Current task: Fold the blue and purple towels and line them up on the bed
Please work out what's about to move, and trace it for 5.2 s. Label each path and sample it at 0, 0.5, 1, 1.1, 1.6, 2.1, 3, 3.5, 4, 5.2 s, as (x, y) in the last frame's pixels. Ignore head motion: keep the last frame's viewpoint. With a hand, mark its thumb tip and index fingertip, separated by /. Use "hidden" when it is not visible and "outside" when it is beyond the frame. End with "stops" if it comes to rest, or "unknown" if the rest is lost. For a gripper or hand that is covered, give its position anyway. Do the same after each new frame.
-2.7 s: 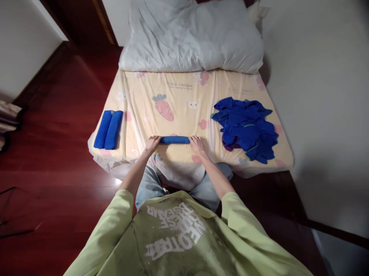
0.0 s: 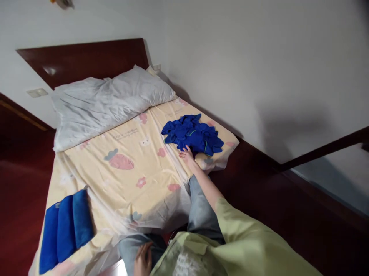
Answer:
blue towel with white tag: (176, 140) (180, 136) (168, 154) (158, 169) (152, 190) (151, 192) (140, 204) (141, 199) (139, 209) (140, 228)
right hand: (184, 152)/(185, 146) (182, 138)/(181, 133) (154, 179)/(144, 175) (144, 209)/(132, 205) (161, 213)/(161, 213) (150, 206)/(151, 206) (159, 198)/(150, 199) (151, 192)/(149, 190) (147, 210)/(147, 212) (143, 222)/(153, 220)

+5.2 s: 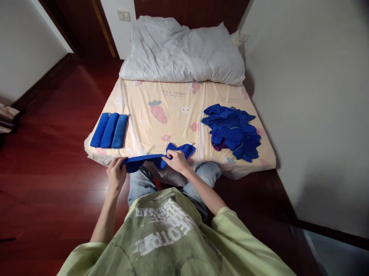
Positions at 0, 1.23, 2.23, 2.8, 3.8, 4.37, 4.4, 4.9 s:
blue towel with white tag: (157, 159) (90, 169) (151, 141) (168, 128) (172, 122) (168, 117) (168, 121) (171, 140)
right hand: (162, 156)/(169, 161) (177, 166)/(177, 164) (221, 130)/(224, 132) (246, 122)/(247, 123) (236, 104)/(239, 108) (227, 132)/(227, 133) (224, 136)/(224, 137) (219, 152)/(216, 150)

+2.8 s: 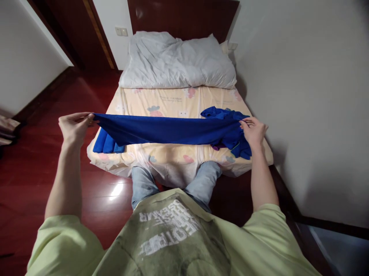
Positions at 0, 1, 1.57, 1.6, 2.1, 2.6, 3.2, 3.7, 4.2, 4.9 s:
blue towel with white tag: (168, 130) (171, 124) (168, 120) (168, 124) (171, 142) stops
pile of blue and purple towels: (231, 134) (231, 134) (231, 134) (231, 134) (231, 134) (231, 117) (233, 123) (233, 124) (234, 129) (234, 129)
left hand: (95, 112)/(87, 129) (108, 98)/(92, 111) (113, 125)/(112, 127) (116, 130)/(115, 129) (129, 154)/(129, 155) (168, 156)/(165, 148) (166, 157)/(164, 148) (166, 157)/(165, 149) (149, 132)/(150, 132) (137, 126)/(136, 126)
right hand: (239, 120)/(241, 121) (229, 104)/(233, 108) (224, 131)/(224, 132) (221, 135)/(221, 136) (218, 152)/(215, 149) (220, 144)/(217, 138) (227, 139)/(226, 136) (209, 124)/(209, 119) (203, 132)/(198, 130) (206, 126)/(207, 127)

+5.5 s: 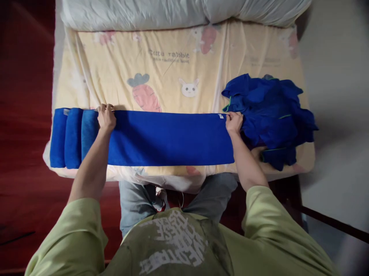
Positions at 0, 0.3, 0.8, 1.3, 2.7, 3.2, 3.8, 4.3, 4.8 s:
left hand: (114, 112)/(113, 108) (125, 126)/(118, 117) (121, 164)/(112, 154) (123, 183)/(116, 172) (136, 195)/(141, 191) (137, 196)/(141, 192) (142, 188)/(146, 182) (166, 124)/(168, 123) (173, 119)/(170, 119)
right hand: (227, 114)/(228, 112) (217, 125)/(222, 117) (220, 157)/(225, 148) (225, 166)/(230, 158) (174, 168)/(174, 169) (174, 161)/(171, 161) (174, 160)/(171, 158) stops

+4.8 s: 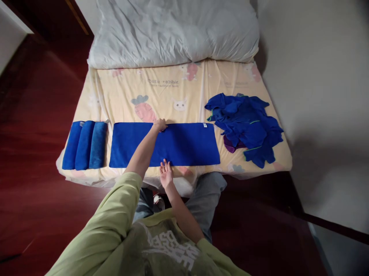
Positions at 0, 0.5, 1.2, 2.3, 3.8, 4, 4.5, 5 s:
blue towel with white tag: (165, 144) (164, 145) (165, 144) (170, 143) (140, 146) (146, 157) (158, 159) (159, 116)
left hand: (168, 128)/(165, 128) (168, 123)/(165, 126) (167, 123)/(167, 127) (168, 112)/(167, 118) (32, 100)/(47, 107) (52, 119)/(59, 122) (104, 125)/(104, 127) (106, 119)/(106, 116)
right hand: (169, 163)/(166, 160) (169, 162)/(166, 160) (168, 163)/(166, 161) (178, 162)/(176, 164) (218, 117)/(219, 123) (222, 133)/(228, 135) (202, 121)/(212, 124) (206, 121)/(210, 120)

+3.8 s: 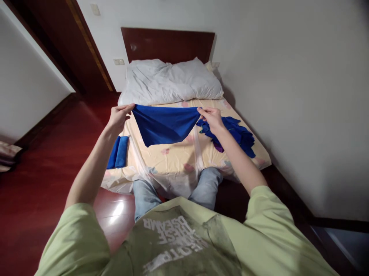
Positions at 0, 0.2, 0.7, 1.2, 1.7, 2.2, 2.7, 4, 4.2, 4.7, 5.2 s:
blue towel with white tag: (166, 124) (168, 130) (172, 140) (171, 118) (173, 149) (173, 153) (173, 154) (173, 156) (173, 156) (172, 154) (172, 150)
left hand: (134, 105)/(133, 110) (136, 112)/(134, 116) (148, 120)/(145, 123) (146, 120)/(143, 121) (159, 164)/(156, 166) (156, 169)/(154, 172) (153, 151)/(154, 152) (157, 137)/(158, 138) (157, 139)/(158, 139) (156, 135)/(156, 136) (164, 145)/(166, 140)
right hand: (196, 107)/(199, 113) (199, 112)/(203, 117) (193, 116)/(198, 119) (195, 118)/(198, 120) (189, 160)/(191, 163) (193, 168)/(194, 169) (192, 149)/(190, 148) (182, 138)/(181, 137) (181, 139)/(181, 137) (182, 135)/(183, 135) (177, 143)/(174, 138)

